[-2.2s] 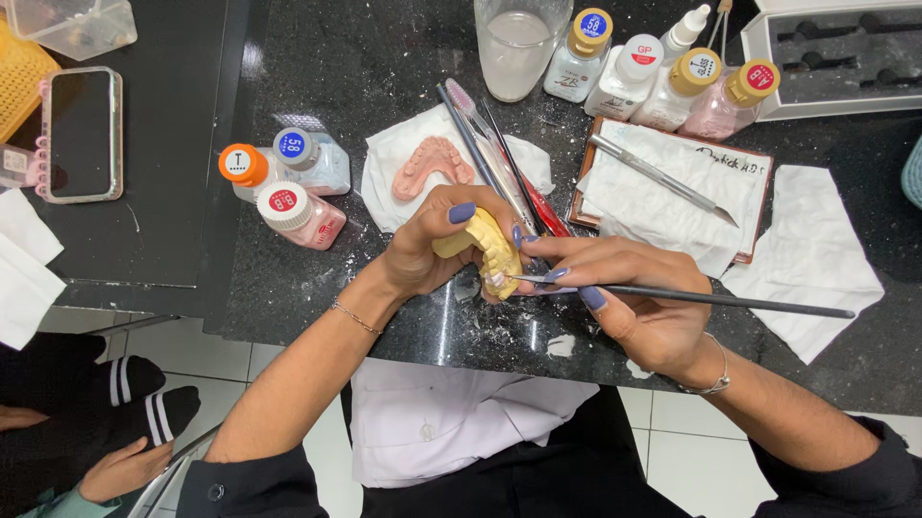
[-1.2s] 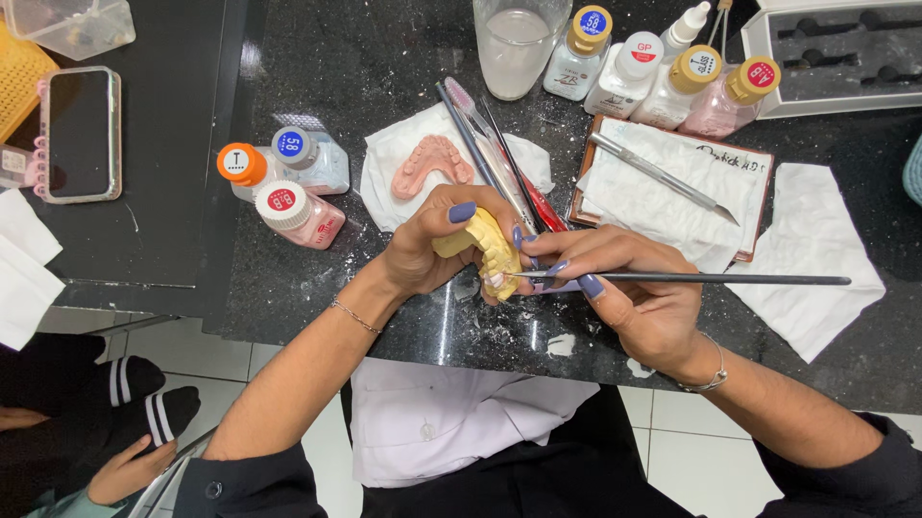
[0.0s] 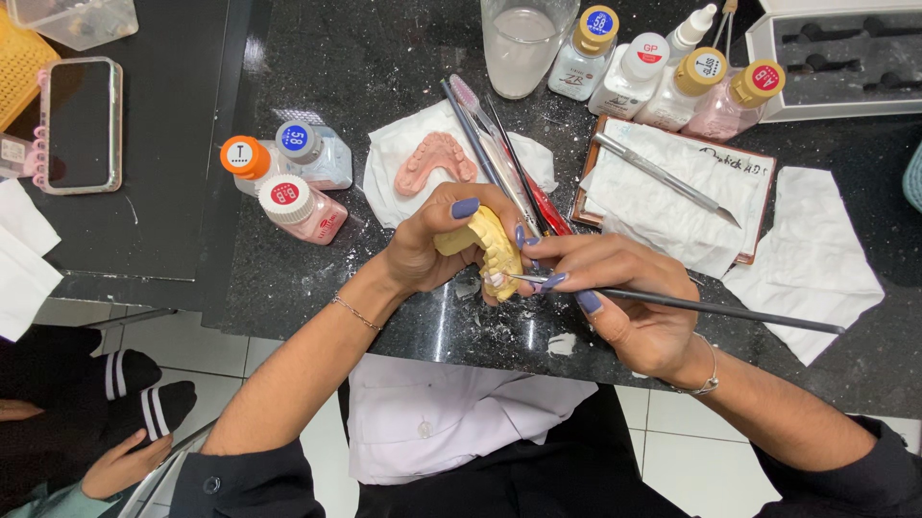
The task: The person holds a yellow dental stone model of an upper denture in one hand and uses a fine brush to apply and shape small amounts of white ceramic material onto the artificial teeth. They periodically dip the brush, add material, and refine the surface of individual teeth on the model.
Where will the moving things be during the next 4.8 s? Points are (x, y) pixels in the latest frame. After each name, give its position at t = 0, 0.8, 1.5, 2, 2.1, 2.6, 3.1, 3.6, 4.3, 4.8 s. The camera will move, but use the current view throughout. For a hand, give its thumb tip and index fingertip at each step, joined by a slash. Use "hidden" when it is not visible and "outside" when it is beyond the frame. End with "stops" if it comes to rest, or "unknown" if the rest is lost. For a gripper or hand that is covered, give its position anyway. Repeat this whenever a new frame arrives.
yellow dental stone model: (484, 246) (485, 248) (484, 249) (484, 251) (483, 250) (411, 257) (430, 301) (431, 313) stops
fine brush with long black handle: (677, 302) (671, 301) (667, 303) (664, 303) (662, 302) (668, 309) (583, 382) (578, 402) (574, 400) (584, 401)
left hand: (463, 206)/(511, 233) (462, 209)/(510, 234) (462, 209)/(509, 235) (460, 209)/(506, 236) (460, 206)/(508, 234) (361, 255)/(402, 223) (407, 309)/(412, 272) (413, 314)/(411, 286) stops
right hand: (583, 294)/(565, 286) (580, 293)/(564, 286) (576, 297)/(560, 290) (574, 301)/(558, 291) (576, 299)/(560, 289) (600, 271)/(586, 244) (536, 346)/(543, 336) (532, 371)/(524, 357) (523, 379)/(515, 355) (528, 368)/(523, 354)

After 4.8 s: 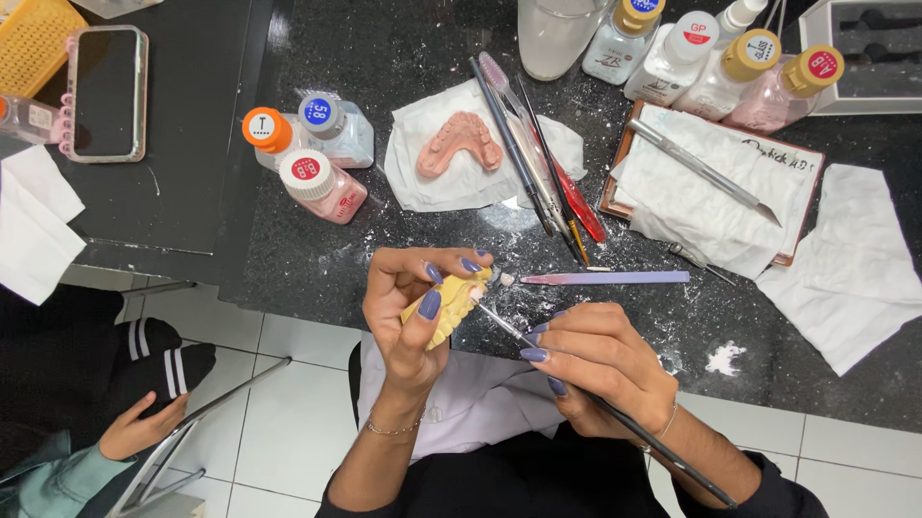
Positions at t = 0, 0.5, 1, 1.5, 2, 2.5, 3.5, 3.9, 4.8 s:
yellow dental stone model: (449, 305) (451, 309) (452, 311) (453, 313) (453, 314) (453, 315) (450, 319) (451, 318) (437, 261)
fine brush with long black handle: (604, 403) (613, 409) (612, 409) (620, 412) (628, 418) (630, 420) (626, 422) (629, 426) (634, 359)
left hand: (434, 297)/(428, 273) (437, 304)/(431, 280) (438, 305)/(431, 282) (436, 310)/(433, 286) (436, 312)/(434, 288) (436, 311)/(433, 287) (432, 316)/(429, 291) (433, 315)/(429, 292) (390, 251)/(449, 213)
right hand: (545, 365)/(542, 350) (545, 372)/(548, 354) (542, 374)/(547, 356) (549, 381)/(555, 360) (557, 389)/(559, 365) (562, 390)/(562, 367) (559, 393)/(559, 374) (561, 398)/(559, 374) (621, 367)/(623, 335)

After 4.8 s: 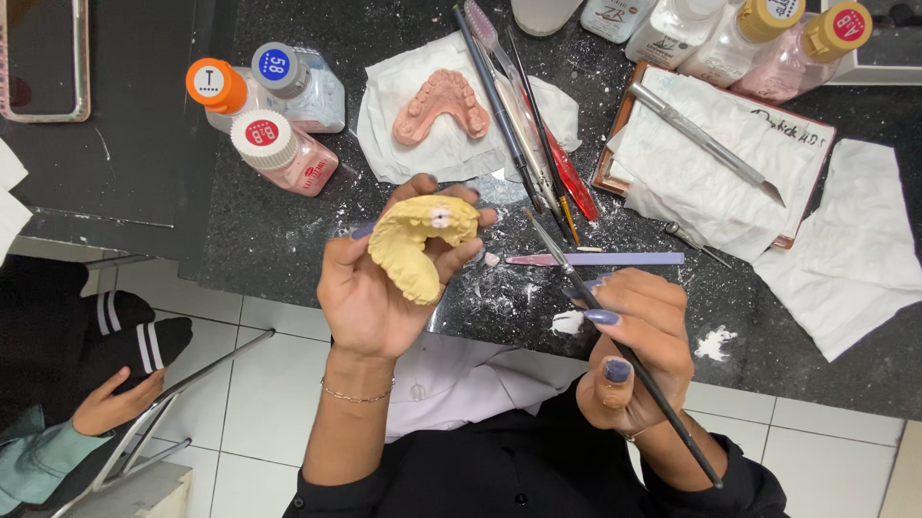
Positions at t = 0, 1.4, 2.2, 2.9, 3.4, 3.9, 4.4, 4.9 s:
yellow dental stone model: (415, 239) (439, 260) (435, 264) (433, 270) (433, 272) (431, 274) (430, 272) (442, 201)
fine brush with long black handle: (622, 347) (622, 369) (613, 410) (604, 409) (600, 410) (599, 409) (609, 414) (620, 342)
left hand: (363, 228)/(429, 186) (383, 204)/(491, 228) (390, 204)/(473, 242) (390, 205)/(470, 250) (390, 206)/(471, 253) (388, 207)/(468, 257) (389, 207)/(467, 255) (390, 221)/(442, 155)
right hand: (609, 354)/(612, 321) (616, 369)/(628, 357) (617, 431)/(596, 395) (609, 437)/(593, 398) (606, 437)/(593, 398) (609, 437)/(591, 401) (633, 443)/(606, 400) (619, 351)/(608, 312)

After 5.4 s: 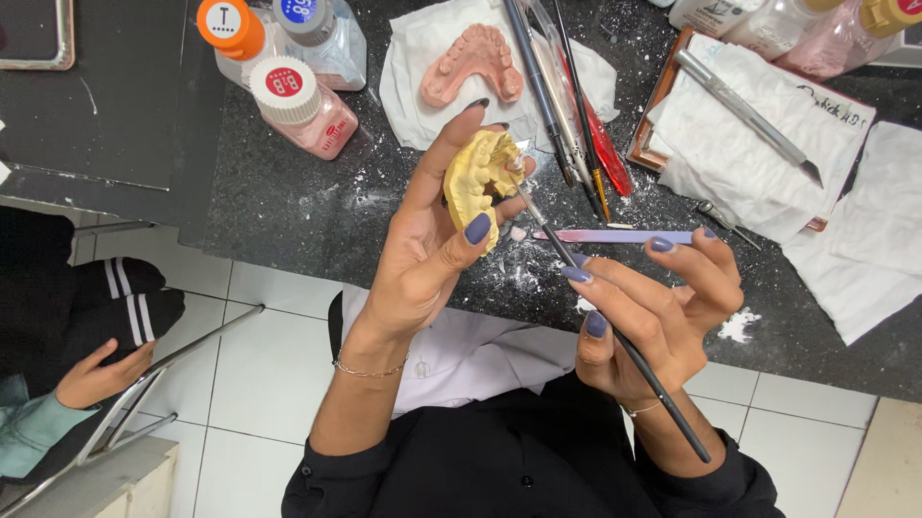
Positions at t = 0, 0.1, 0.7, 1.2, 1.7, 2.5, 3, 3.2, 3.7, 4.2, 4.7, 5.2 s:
fine brush with long black handle: (612, 322) (610, 319) (621, 329) (620, 326) (624, 328) (638, 334) stops
left hand: (484, 230)/(470, 125) (485, 232)/(471, 125) (492, 240)/(481, 135) (495, 242)/(483, 141) (490, 241)/(485, 146) stops
right hand: (584, 307)/(579, 281) (583, 304)/(578, 278) (588, 305)/(582, 279) (589, 303)/(584, 279) (596, 303)/(587, 282) (609, 305)/(595, 288) (603, 306)/(593, 290) (603, 304)/(592, 288) (601, 308)/(592, 293) stops

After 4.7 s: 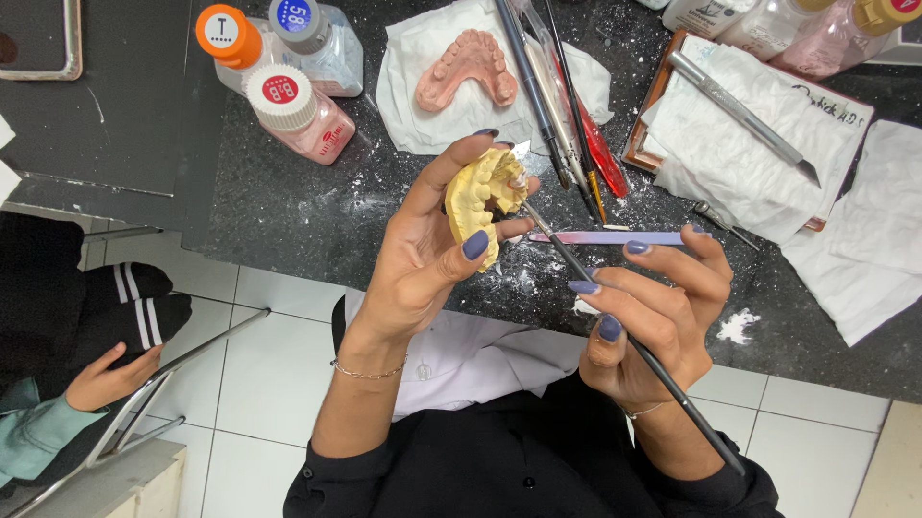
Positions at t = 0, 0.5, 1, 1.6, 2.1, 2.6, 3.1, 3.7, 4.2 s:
yellow dental stone model: (480, 196) (479, 197) (432, 162) (426, 164) stops
fine brush with long black handle: (634, 337) (629, 336) (656, 321) (634, 323) (581, 326) (572, 291) (623, 254) (569, 303) (586, 295)
left hand: (486, 244)/(484, 146) (486, 244)/(484, 146) (357, 173)/(447, 129) (345, 159)/(449, 135) (348, 158)/(446, 137) (343, 155)/(434, 117) (348, 151)/(440, 114) stops
right hand: (598, 311)/(591, 294) (596, 311)/(588, 297) (620, 284)/(607, 271) (604, 288)/(593, 276) (555, 294)/(546, 280) (565, 281)/(554, 256) (610, 249)/(654, 181) (555, 285)/(581, 256) (568, 275)/(568, 232)

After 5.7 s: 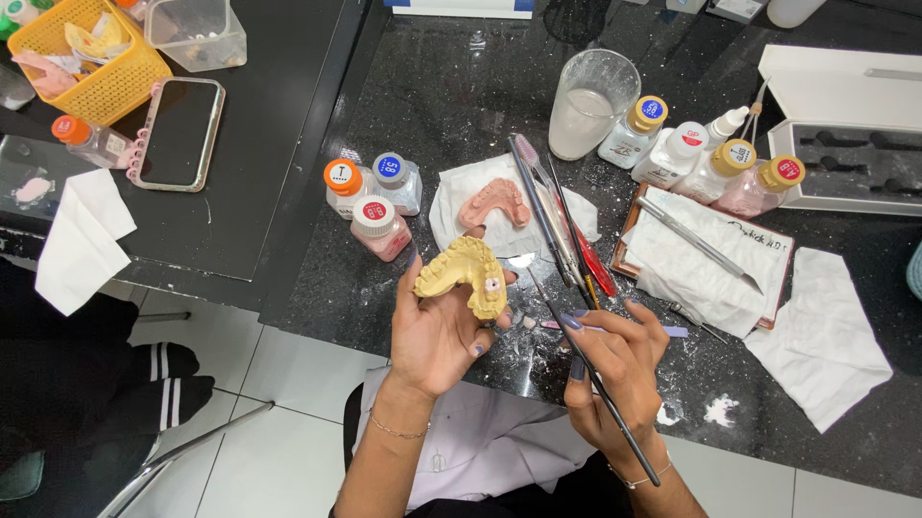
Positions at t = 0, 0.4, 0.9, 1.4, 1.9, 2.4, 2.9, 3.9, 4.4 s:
fine brush with long black handle: (594, 374) (603, 382) (594, 375) (587, 376) (603, 382) (654, 399) (604, 346) (655, 382) (723, 306)
right hand: (580, 364)/(581, 332) (585, 366)/(584, 343) (581, 360)/(577, 317) (575, 363)/(572, 326) (584, 365)/(586, 325) (640, 396)/(642, 365) (586, 331)/(583, 306) (632, 378)/(660, 367) (707, 295)/(717, 271)

